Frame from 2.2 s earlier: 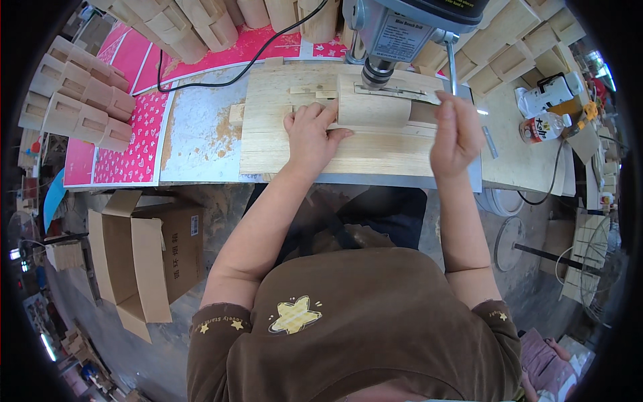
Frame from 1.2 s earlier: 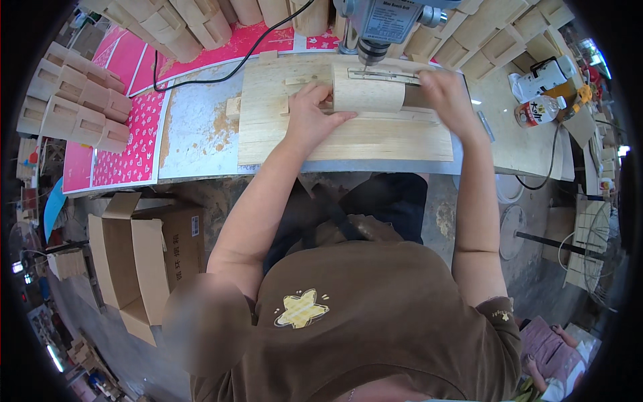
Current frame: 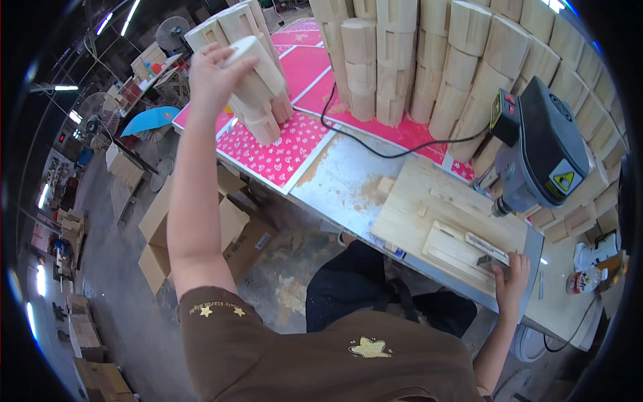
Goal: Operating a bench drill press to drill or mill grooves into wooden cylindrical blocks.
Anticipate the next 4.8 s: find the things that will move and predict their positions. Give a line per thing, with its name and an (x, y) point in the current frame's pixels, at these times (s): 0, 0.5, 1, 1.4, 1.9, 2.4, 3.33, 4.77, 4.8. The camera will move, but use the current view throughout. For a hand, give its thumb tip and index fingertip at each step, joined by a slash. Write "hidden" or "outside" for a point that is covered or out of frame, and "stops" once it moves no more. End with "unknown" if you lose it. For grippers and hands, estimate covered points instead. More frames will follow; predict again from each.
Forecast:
grooved wooden cylinder block: (255, 68) (217, 41) stops
grooved wooden cylinder block: (397, 14) (397, 14) (397, 14) (397, 14) (388, 6) (448, 138) (456, 241) (456, 214) (455, 214)
wooden sliding jig with metal guide: (468, 254) (468, 253) (467, 251) (468, 252) (465, 252) (466, 253) (477, 261) (481, 238) (480, 238)
left hand: (253, 63)/(232, 52) (232, 26)/(217, 24) (261, 82)/(217, 93) (301, 53)/(258, 50) (411, 18)/outside (442, 162)/(443, 105) (436, 253)/(466, 222) (435, 233)/(435, 206) (435, 233)/(435, 206)
right hand: (497, 266)/(509, 255) (496, 271)/(509, 260) (494, 270)/(507, 260) (494, 270)/(508, 259) (490, 269)/(505, 257) (492, 268)/(506, 255) (491, 263)/(503, 251) (581, 144)/(580, 157) (584, 154)/(583, 167)

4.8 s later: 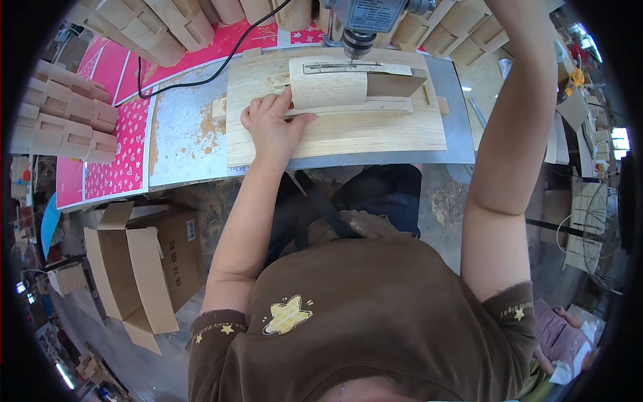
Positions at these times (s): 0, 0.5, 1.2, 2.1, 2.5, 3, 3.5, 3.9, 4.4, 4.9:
grooved wooden cylinder block: (329, 84) (334, 84) (358, 82) (358, 84) (358, 82) (351, 84) (267, 115) (290, 119) (351, 105) (335, 81)
wooden sliding jig with metal guide: (370, 94) (377, 95) (400, 94) (400, 94) (400, 94) (396, 95) (361, 115) (359, 123) (393, 115) (376, 91)
metal drill press feed lever: (435, 3) (435, 39) outside (430, 38) outside (433, 2) stops
left hand: (311, 118)/(293, 91) (313, 117)/(295, 90) (335, 115)/(322, 86) (334, 115)/(323, 85) (338, 113)/(323, 86) (331, 113)/(317, 92) (238, 105)/(243, 118) (264, 109)/(264, 121) (330, 137)/(308, 111) (318, 117)/(298, 84)
right hand: outside (421, 70)/(418, 65) outside (422, 71)/(419, 67) unknown

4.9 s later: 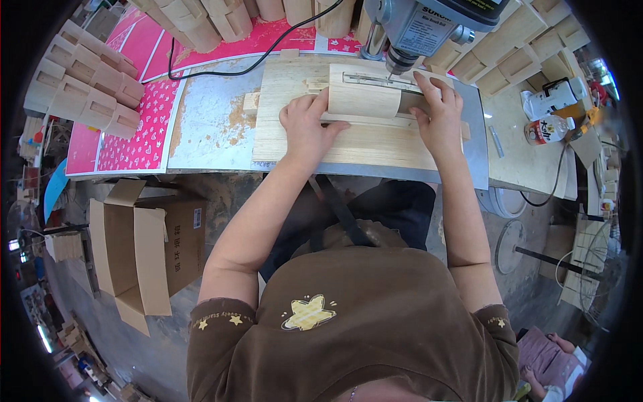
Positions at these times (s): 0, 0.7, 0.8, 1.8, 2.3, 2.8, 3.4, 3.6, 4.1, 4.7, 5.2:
grooved wooden cylinder block: (364, 92) (360, 94) (362, 95) (382, 96) (385, 97) (386, 98) (384, 97) (373, 101) (308, 126) (378, 119) (364, 91)
wooden sliding jig with metal guide: (404, 108) (400, 110) (401, 111) (420, 112) (423, 113) (424, 114) (422, 112) (416, 113) (381, 133) (416, 133) (404, 108)
metal drill press feed lever: (470, 33) (490, 30) (501, 30) (476, 30) (481, 54) (474, 64) (471, 35) stops
left hand: (345, 125)/(329, 91) (342, 126)/(327, 93) (342, 126)/(327, 94) (357, 126)/(347, 93) (360, 125)/(350, 95) (361, 125)/(352, 95) (368, 123)/(355, 97) (350, 126)/(343, 101) (286, 107)/(282, 123) (356, 127)/(335, 113) (343, 127)/(328, 91)
right hand: (418, 109)/(417, 75) outside (526, 9)/(516, 9) outside (496, 70)/(482, 73) (470, 91)/(463, 86) (470, 37)/(465, 35) (427, 105)/(437, 96) (413, 129)/(427, 111) (422, 131)/(426, 101) (410, 105)/(414, 74)

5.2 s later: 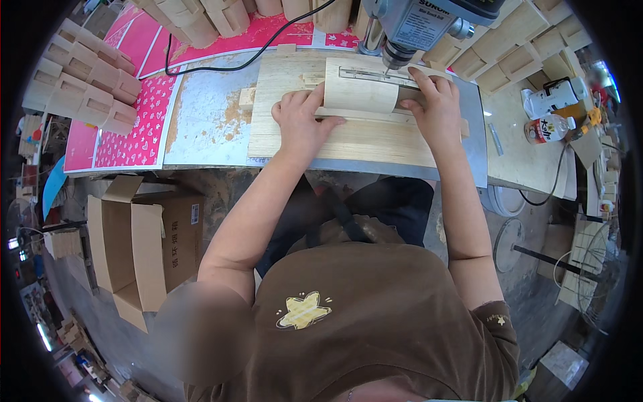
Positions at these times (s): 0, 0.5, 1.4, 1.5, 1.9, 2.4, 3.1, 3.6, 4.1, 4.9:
grooved wooden cylinder block: (361, 86) (361, 87) (358, 88) (356, 88) (384, 90) (386, 91) (387, 89) (291, 114) (296, 124) (110, 93)
wooden sliding jig with metal guide: (402, 104) (399, 106) (396, 105) (394, 105) (422, 108) (423, 109) (424, 109) (394, 119) (371, 130) (374, 140)
metal drill press feed lever: (470, 28) (474, 26) (470, 57) (489, 40) (474, 24) (462, 60) (475, 26) (465, 23) (465, 23) hidden
left hand: (340, 123)/(325, 86) (338, 122)/(324, 89) (335, 123)/(322, 90) (337, 123)/(324, 90) (359, 122)/(348, 89) (360, 121)/(349, 89) (359, 118)/(346, 90) (277, 128)/(267, 120) (272, 108)/(268, 123) (129, 87)/(117, 79)

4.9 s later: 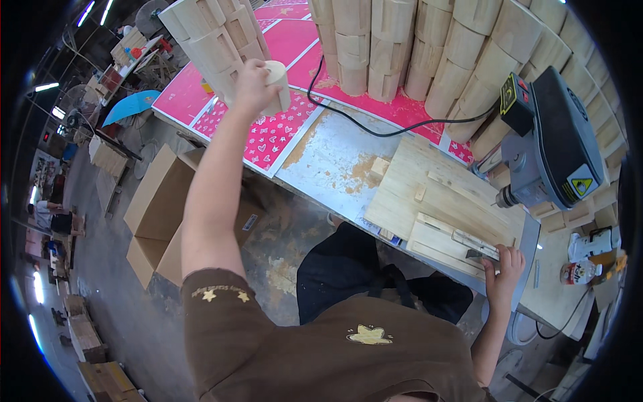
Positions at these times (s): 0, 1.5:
grooved wooden cylinder block: (273, 88) (287, 91)
grooved wooden cylinder block: (392, 20) (419, 31)
left hand: (278, 89)/(269, 74) (426, 53)/(386, 19)

